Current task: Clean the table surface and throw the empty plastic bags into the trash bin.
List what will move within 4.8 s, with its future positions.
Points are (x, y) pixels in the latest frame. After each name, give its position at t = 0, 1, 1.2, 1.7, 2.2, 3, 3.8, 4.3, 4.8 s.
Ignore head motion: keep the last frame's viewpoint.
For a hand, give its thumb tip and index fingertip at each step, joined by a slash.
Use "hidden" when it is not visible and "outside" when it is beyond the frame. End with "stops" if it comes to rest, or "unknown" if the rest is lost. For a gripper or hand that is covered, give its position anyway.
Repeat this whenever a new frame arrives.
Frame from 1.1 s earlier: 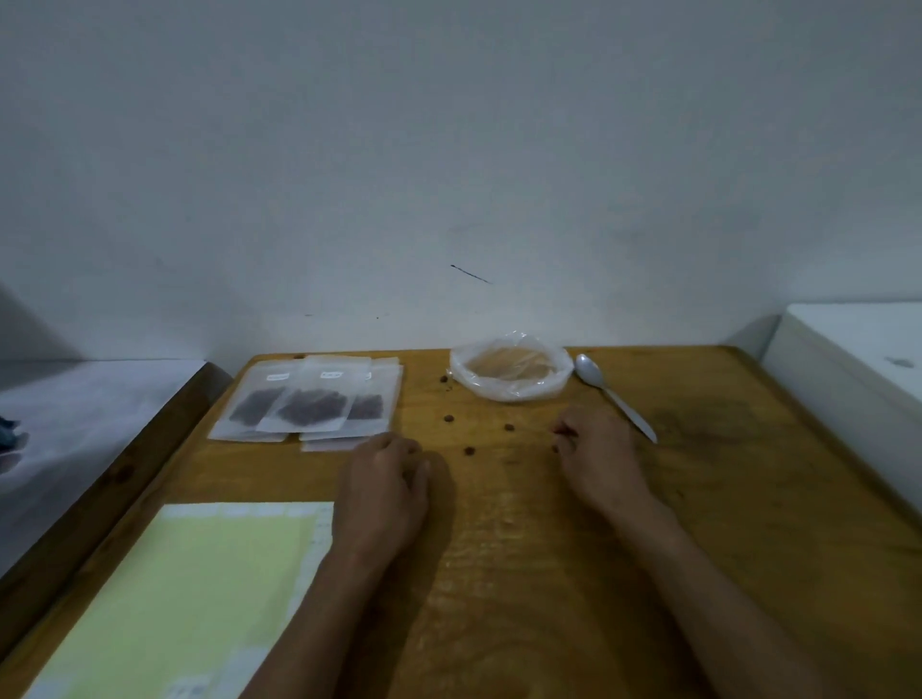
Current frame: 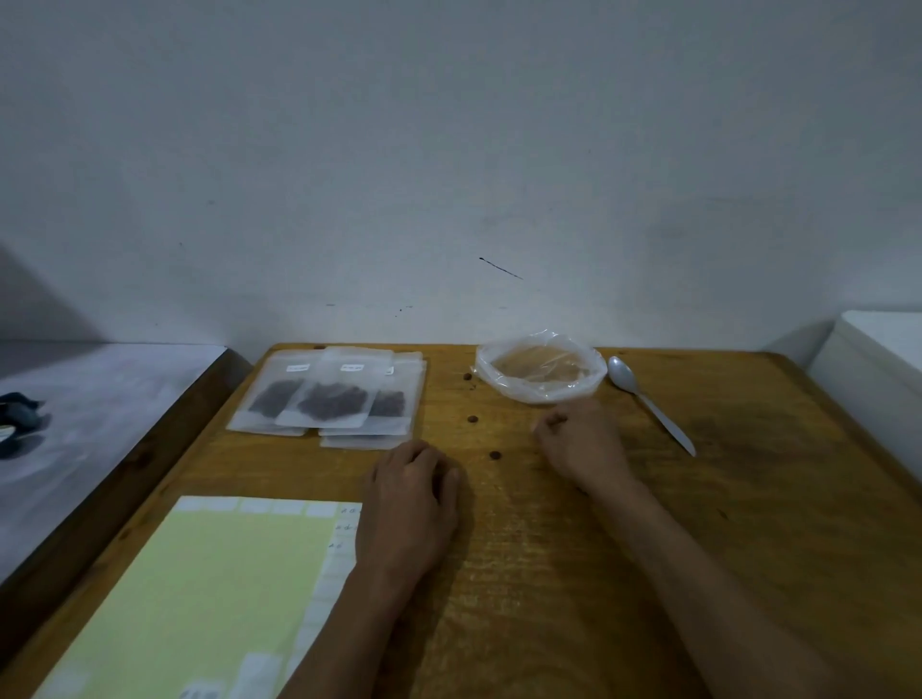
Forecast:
left hand: (455, 465)/(454, 459) (450, 465)/(454, 460) (453, 465)/(454, 462) (446, 466)/(451, 458) (446, 468)/(451, 461) (454, 466)/(456, 462) (454, 467)/(454, 464) (557, 506)/(546, 484) outside
right hand: (534, 421)/(534, 432) (473, 404)/(477, 423) (478, 397)/(464, 397) (467, 381)/(464, 385) (472, 390)/(469, 383) (486, 446)/(487, 440) (541, 439)/(531, 443) (642, 485)/(627, 488) outside

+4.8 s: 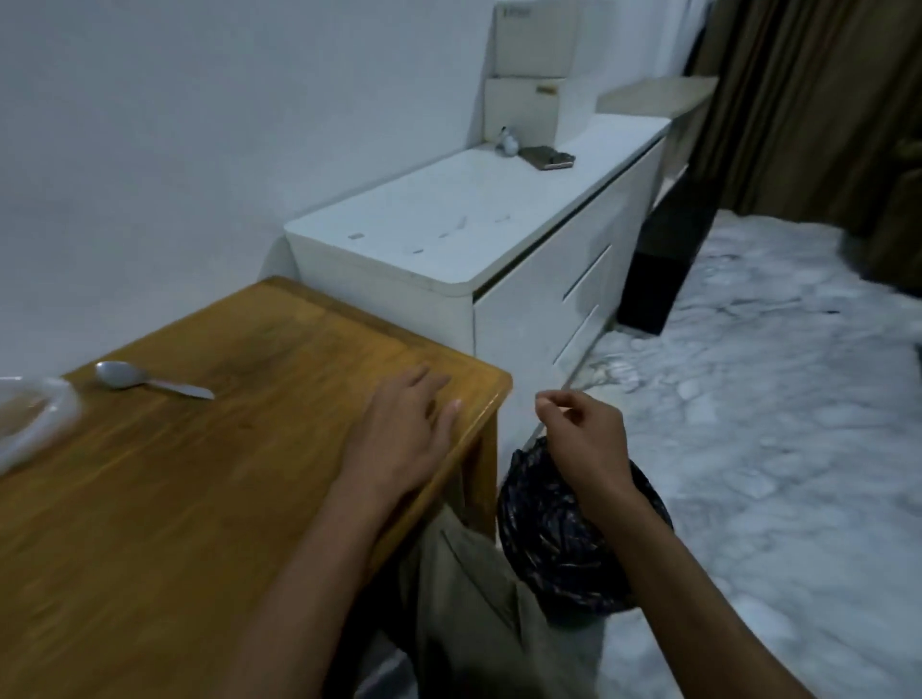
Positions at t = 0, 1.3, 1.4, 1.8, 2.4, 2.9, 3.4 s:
clear plastic bag with rolled rim: (26, 418) (26, 418) (26, 418) (26, 418) outside (33, 397) (468, 314)
left hand: (457, 396)/(447, 369) (498, 385)/(487, 363) (494, 385)/(484, 365) (361, 430)/(365, 423) outside outside (426, 347)/(394, 279)
right hand: (541, 393)/(533, 397) (565, 422)/(582, 407) (563, 407)/(577, 391) (352, 378)/(348, 365) (47, 442)/(12, 372) (70, 393)/(63, 335) (528, 309)/(532, 268)

